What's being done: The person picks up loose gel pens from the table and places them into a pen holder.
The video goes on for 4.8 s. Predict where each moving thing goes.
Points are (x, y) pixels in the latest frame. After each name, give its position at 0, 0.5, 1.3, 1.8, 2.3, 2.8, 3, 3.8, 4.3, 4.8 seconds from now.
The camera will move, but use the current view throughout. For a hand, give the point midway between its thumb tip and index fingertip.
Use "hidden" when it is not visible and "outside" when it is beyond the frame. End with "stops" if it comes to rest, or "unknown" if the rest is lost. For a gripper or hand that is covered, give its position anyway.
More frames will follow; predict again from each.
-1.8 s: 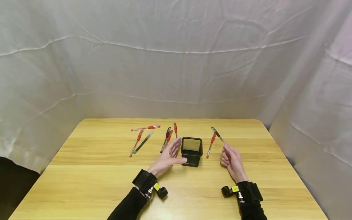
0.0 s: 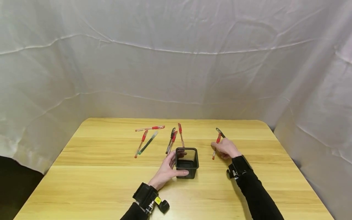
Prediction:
red gel pen: (217, 145) (217, 146) (217, 148) (220, 144) (221, 138) (211, 137) (205, 138) (184, 159) stops
right hand: (217, 147) (216, 147) (218, 149) (219, 144) (219, 140) (208, 139) (204, 141) (208, 146) (228, 142) (226, 142)

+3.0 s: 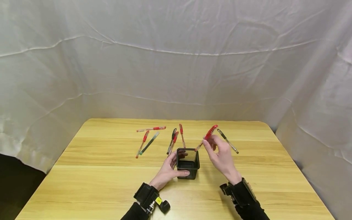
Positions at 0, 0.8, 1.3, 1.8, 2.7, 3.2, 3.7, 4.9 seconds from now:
red gel pen: (206, 138) (184, 159) stops
right hand: (205, 141) (209, 146) (229, 142) (227, 143) (228, 141) (229, 144) (228, 146) (223, 140)

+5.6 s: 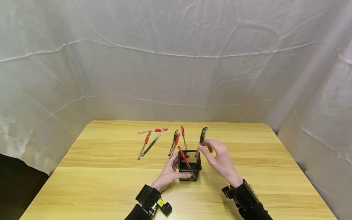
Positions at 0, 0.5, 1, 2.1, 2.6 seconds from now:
black gel pen: (201, 142) (193, 147) (187, 159) stops
right hand: (201, 147) (194, 152) (200, 148) (192, 143) (190, 143)

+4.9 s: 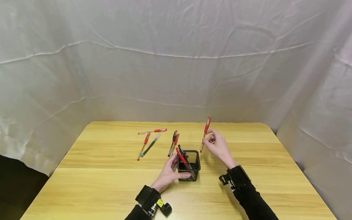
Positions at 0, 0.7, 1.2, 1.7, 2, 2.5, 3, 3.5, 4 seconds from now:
red gel pen: (205, 134) (205, 136) (198, 141) (188, 157) stops
left hand: (186, 162) (186, 163) (186, 162) (187, 162) (187, 161) (184, 159) (181, 157) (176, 151) (175, 142)
right hand: (205, 138) (203, 142) (198, 146) (200, 152) (206, 157) (205, 161) (198, 164) stops

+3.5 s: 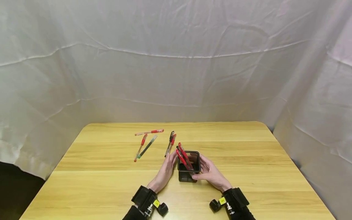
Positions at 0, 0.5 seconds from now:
left hand: (173, 152) (171, 142)

